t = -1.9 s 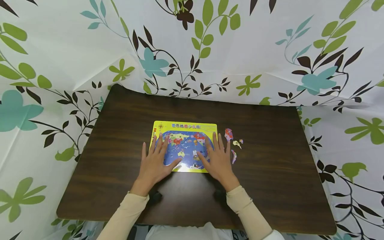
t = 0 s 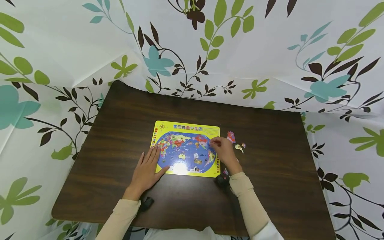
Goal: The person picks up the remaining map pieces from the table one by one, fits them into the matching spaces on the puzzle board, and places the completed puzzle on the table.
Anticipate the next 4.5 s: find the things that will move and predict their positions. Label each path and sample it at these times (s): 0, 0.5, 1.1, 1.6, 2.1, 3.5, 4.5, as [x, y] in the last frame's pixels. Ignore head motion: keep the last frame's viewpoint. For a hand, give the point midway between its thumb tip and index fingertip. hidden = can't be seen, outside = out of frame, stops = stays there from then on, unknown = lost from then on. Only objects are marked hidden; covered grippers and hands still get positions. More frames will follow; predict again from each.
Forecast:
tiny map puzzle piece: [209, 141] [197, 138] [194, 138] hidden hidden hidden hidden
large red and pink map piece: [231, 136] [231, 136] [231, 136] [231, 136] [231, 134] [202, 138] [201, 139]
right hand: [209, 144] [195, 138] [193, 138] [209, 133] [233, 138] [207, 141] [206, 143]

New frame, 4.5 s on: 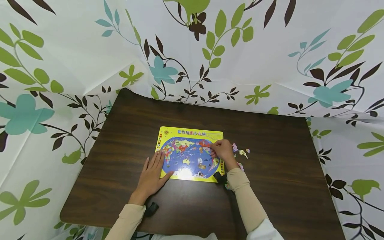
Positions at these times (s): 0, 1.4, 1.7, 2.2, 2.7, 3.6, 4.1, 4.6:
pink tapered map piece: [235, 147] [235, 147] [235, 147] [236, 147] [234, 146] [227, 143] [211, 147] [207, 147]
right hand: [209, 148] [207, 147] [216, 143] [238, 151] [237, 149] [228, 145] [214, 149] [209, 149]

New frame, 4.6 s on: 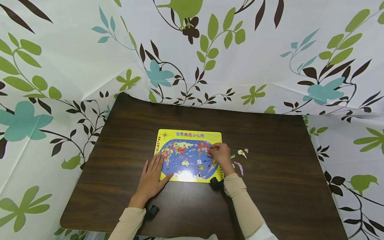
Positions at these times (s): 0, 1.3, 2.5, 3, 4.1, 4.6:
small pink and yellow map piece: [247, 151] [247, 151] [246, 150] [246, 150] [215, 156] [213, 156]
right hand: [207, 150] [227, 149] [246, 150] [247, 151] [215, 158] [213, 157]

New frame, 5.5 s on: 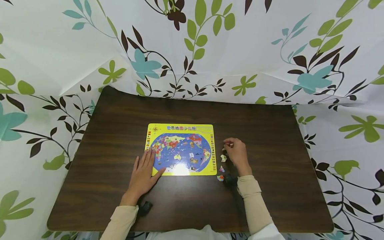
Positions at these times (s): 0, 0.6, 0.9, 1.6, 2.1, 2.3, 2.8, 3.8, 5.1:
small green map piece: [224, 149] [226, 148] [226, 148] [202, 147] [199, 147] [198, 147] [199, 147] hidden hidden
right hand: [223, 145] [225, 149] [225, 149] [203, 145] [198, 147] [198, 146] [197, 147] [232, 142] [237, 148]

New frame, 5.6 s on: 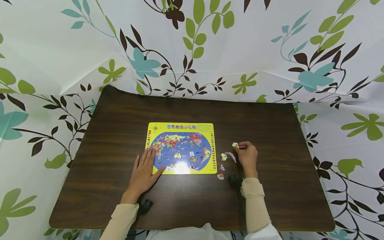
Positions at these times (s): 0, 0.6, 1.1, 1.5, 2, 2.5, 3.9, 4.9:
pale yellow map piece with tail: [235, 145] [230, 140] [208, 152] stops
long curved purple map piece: [232, 155] [232, 155] [232, 155] [232, 155] [232, 155] [232, 155] [228, 153] [218, 151]
right hand: [237, 147] [228, 141] [208, 151] [206, 152] [207, 154] [205, 155] [230, 155] [220, 151]

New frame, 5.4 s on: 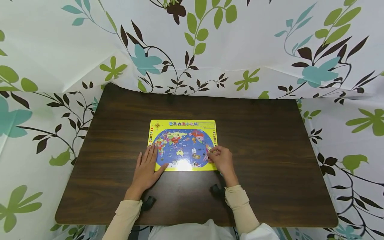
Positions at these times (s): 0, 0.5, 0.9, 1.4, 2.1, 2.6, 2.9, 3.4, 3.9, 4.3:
small purple triangular map piece: hidden hidden hidden hidden hidden [225, 163] [225, 162] [224, 163] [200, 150] [169, 148]
right hand: [207, 154] [207, 153] [207, 154] [206, 154] [218, 152] [224, 165] [223, 165] [222, 165] [200, 151] [167, 148]

